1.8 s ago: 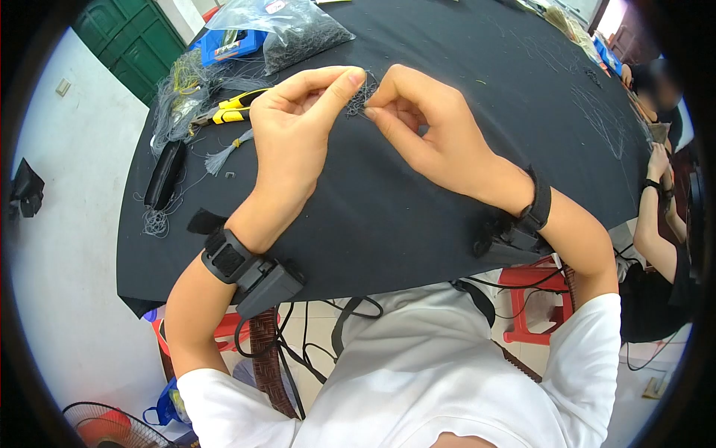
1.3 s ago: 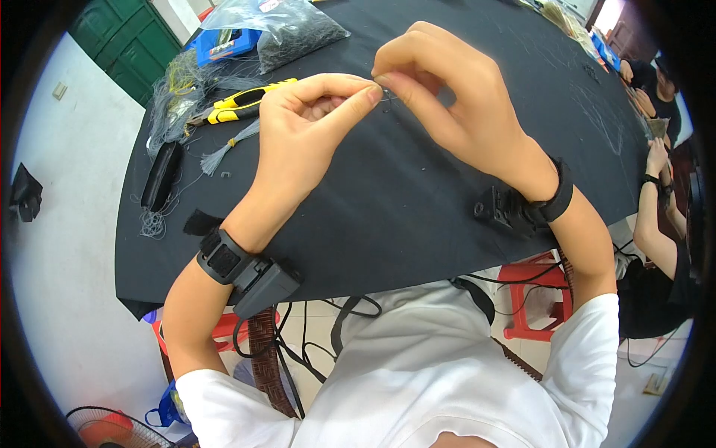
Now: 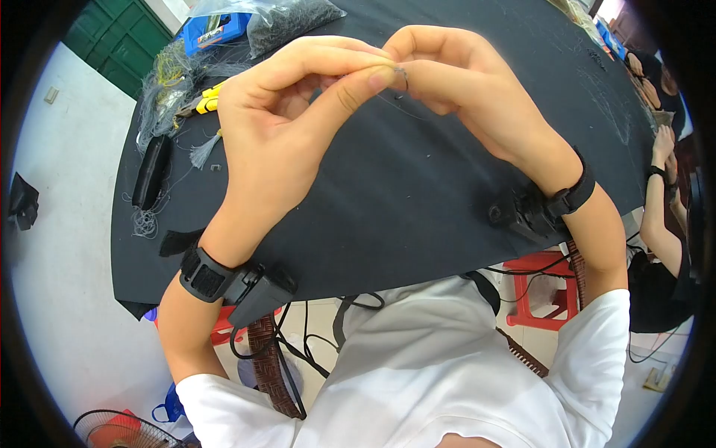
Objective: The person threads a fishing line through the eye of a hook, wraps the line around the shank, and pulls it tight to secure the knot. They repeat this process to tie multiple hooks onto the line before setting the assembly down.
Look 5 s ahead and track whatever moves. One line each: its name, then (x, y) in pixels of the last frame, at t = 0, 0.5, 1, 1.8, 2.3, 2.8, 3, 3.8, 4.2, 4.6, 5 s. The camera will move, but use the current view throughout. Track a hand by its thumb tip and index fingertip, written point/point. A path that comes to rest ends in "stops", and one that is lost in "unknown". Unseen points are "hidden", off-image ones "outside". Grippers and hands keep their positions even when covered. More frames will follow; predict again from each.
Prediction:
small dark fishing hook: (404, 78) (398, 77) (379, 60) (413, 94) (421, 96) (391, 67) (379, 63) (419, 101) (418, 100) (376, 61) (373, 70)
thin grey fishing line: (401, 103) (391, 77) (362, 90) (400, 68) (408, 71) (369, 86) (362, 90) (398, 69) (403, 75) (364, 86) (352, 98)
left hand: (373, 87)/(385, 68) (370, 88)/(379, 60) (347, 70)/(361, 41) (385, 98)/(390, 76) (386, 103)/(394, 81) (353, 72)/(370, 47) (347, 65)/(365, 47) (393, 103)/(398, 84) (392, 102)/(399, 87) (351, 60)/(363, 51) (352, 67)/(360, 59)
right hand: (398, 77)/(382, 83) (382, 78)/(378, 88) (389, 105)/(383, 99) (400, 52)/(403, 40) (413, 50)/(415, 39) (395, 96)/(391, 82) (389, 93)/(390, 90) (407, 51)/(416, 45) (410, 70)/(412, 58) (394, 86)/(398, 78) (384, 103)/(378, 93)

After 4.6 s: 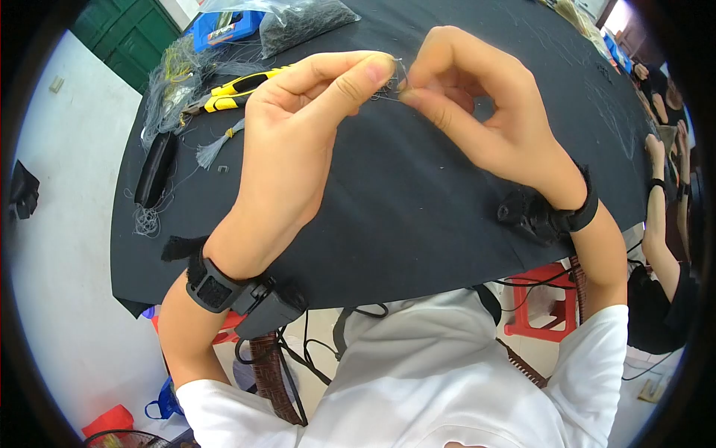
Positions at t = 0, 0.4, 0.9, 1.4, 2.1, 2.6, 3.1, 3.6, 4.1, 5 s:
small dark fishing hook: (403, 73) (398, 82) (423, 112) (429, 106) (391, 78) (426, 118) (431, 113) (404, 87) (392, 83) (400, 98)
thin grey fishing line: (388, 97) (374, 109) (415, 87) (421, 79) (371, 111) (409, 92) (421, 86) (388, 108) (382, 106) (394, 86)
left hand: (378, 70)/(389, 61) (378, 77)/(385, 69) (406, 107)/(406, 95) (401, 105)/(410, 89) (375, 75)/(383, 69) (408, 115)/(411, 105) (405, 112)/(414, 98) (385, 84)/(394, 66) (374, 75)/(379, 61) (383, 90)/(376, 77)
right hand: (417, 99)/(423, 91) (406, 116)/(403, 106) (422, 75)/(430, 59) (434, 75)/(438, 60) (408, 108)/(399, 102) (422, 86)/(414, 76) (436, 69)/(438, 61) (410, 109)/(420, 108) (402, 124)/(391, 115) (411, 102)/(408, 105)

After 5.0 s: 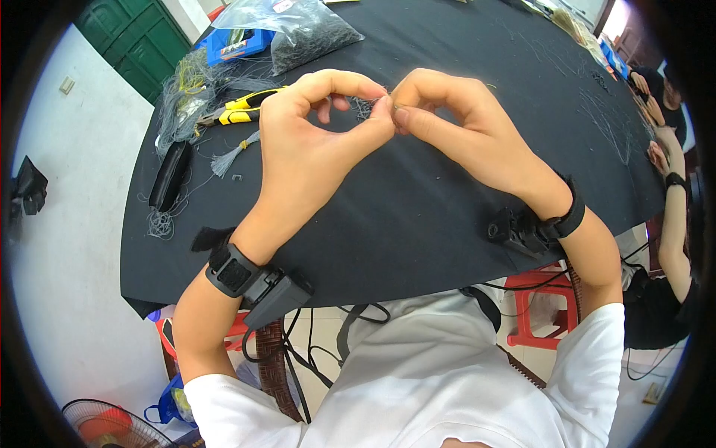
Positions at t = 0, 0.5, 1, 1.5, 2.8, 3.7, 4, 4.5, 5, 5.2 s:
small dark fishing hook: (396, 115) (391, 136) (388, 146) (382, 142) (378, 160) stops
thin grey fishing line: (392, 105) (350, 89) (324, 91) (303, 126) (389, 124) (398, 132) (400, 140) (403, 148) (394, 134) (397, 131)
small dark fishing hook: hidden hidden hidden (284, 43) (368, 88) (362, 91) (359, 95) hidden hidden hidden
left hand: (382, 109)/(376, 98) (311, 69)/(305, 63) (261, 59)/(255, 57) (284, 50)/(289, 43) (372, 91)/(380, 77) (382, 95)/(386, 80) (382, 100)/(383, 89) (375, 110)/(378, 107) (364, 92)/(374, 86) (365, 95)/(373, 90)
right hand: (405, 118)/(404, 122) (401, 128)/(404, 134) (397, 142)/(404, 146) (395, 137)/(394, 133) (403, 102)/(407, 96) (414, 106)/(415, 95) (411, 110)/(408, 99) (407, 118)/(404, 109) (392, 112)/(390, 123) (392, 110)/(393, 120)

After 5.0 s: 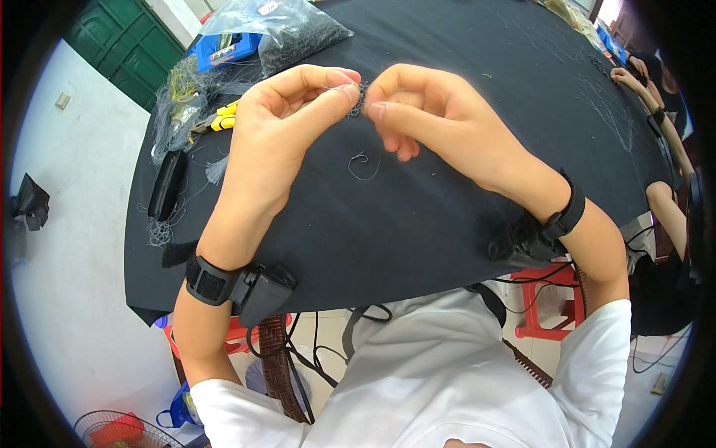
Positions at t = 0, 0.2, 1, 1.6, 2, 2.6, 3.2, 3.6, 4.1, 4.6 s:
thin grey fishing line: (379, 132) (382, 129) (385, 116) (399, 106) (403, 105) (401, 109) (402, 104) (403, 99) (392, 102) (390, 105)
left hand: (345, 91)/(357, 83) (347, 94)/(356, 88) (359, 95)/(363, 85) (356, 99)/(370, 95) (366, 104)/(372, 95) (361, 103)/(368, 98) (362, 107)/(370, 96) (366, 110)/(371, 99) (389, 124)/(391, 115) (394, 142)/(395, 134)
right hand: (375, 109)/(376, 121) (375, 108)/(378, 118) (383, 108)/(380, 96) (401, 111)/(395, 94) (404, 112)/(399, 95) (399, 118)/(402, 102) (403, 113)/(406, 99) (398, 108)/(399, 92) (401, 100)/(398, 85) (404, 94)/(401, 80)

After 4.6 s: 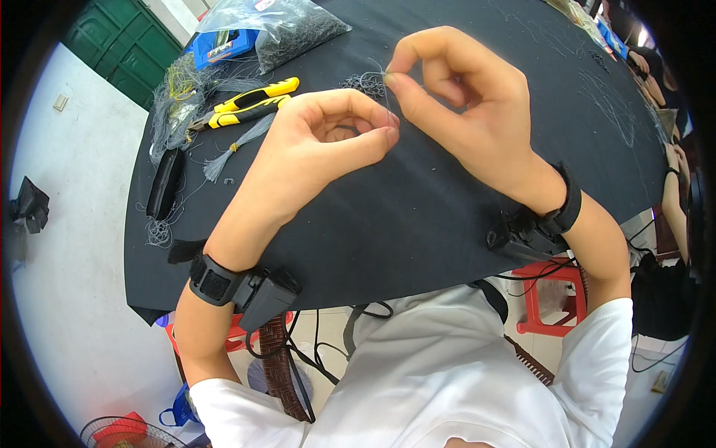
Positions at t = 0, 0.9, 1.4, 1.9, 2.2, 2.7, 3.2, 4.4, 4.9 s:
thin grey fishing line: (388, 99) (402, 91) (402, 92) (402, 93) (400, 93) (382, 99) (382, 104) (372, 112) (371, 105)
small dark fishing hook: (374, 82) hidden hidden hidden hidden hidden hidden hidden (367, 97)
left hand: (392, 137)/(394, 128) (370, 91)/(367, 76) (361, 95)/(368, 80) (358, 106)/(364, 87) (355, 105)/(361, 85) (366, 95)/(366, 81) (355, 108)/(363, 94) (357, 112)/(362, 94) (354, 103)/(360, 87)
right hand: (403, 86)/(400, 72) (400, 96)/(396, 80) (399, 97)/(394, 81) (399, 98)/(391, 80) (397, 100)/(389, 82) (397, 100)/(389, 82) (393, 109)/(394, 97) stops

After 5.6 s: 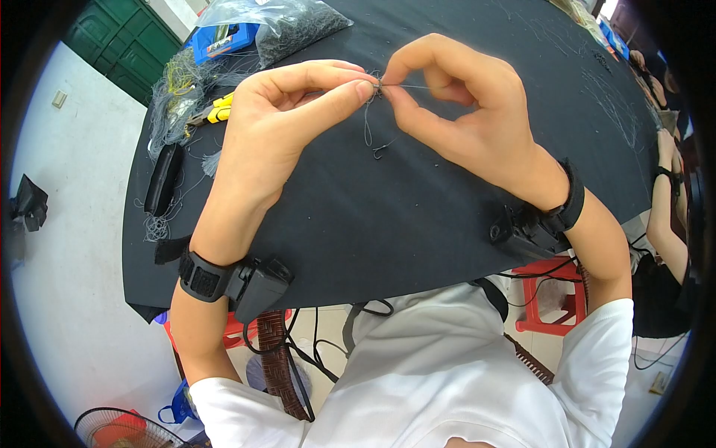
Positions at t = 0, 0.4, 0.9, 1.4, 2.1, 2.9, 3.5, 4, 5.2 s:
small dark fishing hook: (378, 152) (378, 152) (378, 152) (378, 152) (396, 151) (400, 146) stops
thin grey fishing line: (378, 92) (380, 92) (380, 95) (396, 94) (382, 57) (397, 89) (390, 97) (388, 99) (394, 109)
small dark fishing hook: (376, 86) (376, 86) (374, 89) (357, 84) (297, 58) (365, 64) (374, 74) (379, 82) (394, 94)
left hand: (360, 94)/(369, 79) (363, 95)/(369, 81) (363, 96)/(367, 81) (345, 89)/(350, 79) (285, 59)/(294, 54) (340, 80)/(350, 60) (346, 70)/(355, 62) (361, 80)/(377, 83) (372, 100)/(384, 95)
right hand: (400, 96)/(397, 78) (400, 102)/(401, 80) (396, 101)/(398, 83) (398, 104)/(400, 87) (419, 66)/(426, 60) (411, 67)/(392, 57) (395, 87)/(391, 79) (399, 90)/(393, 85) (417, 95)/(405, 90)

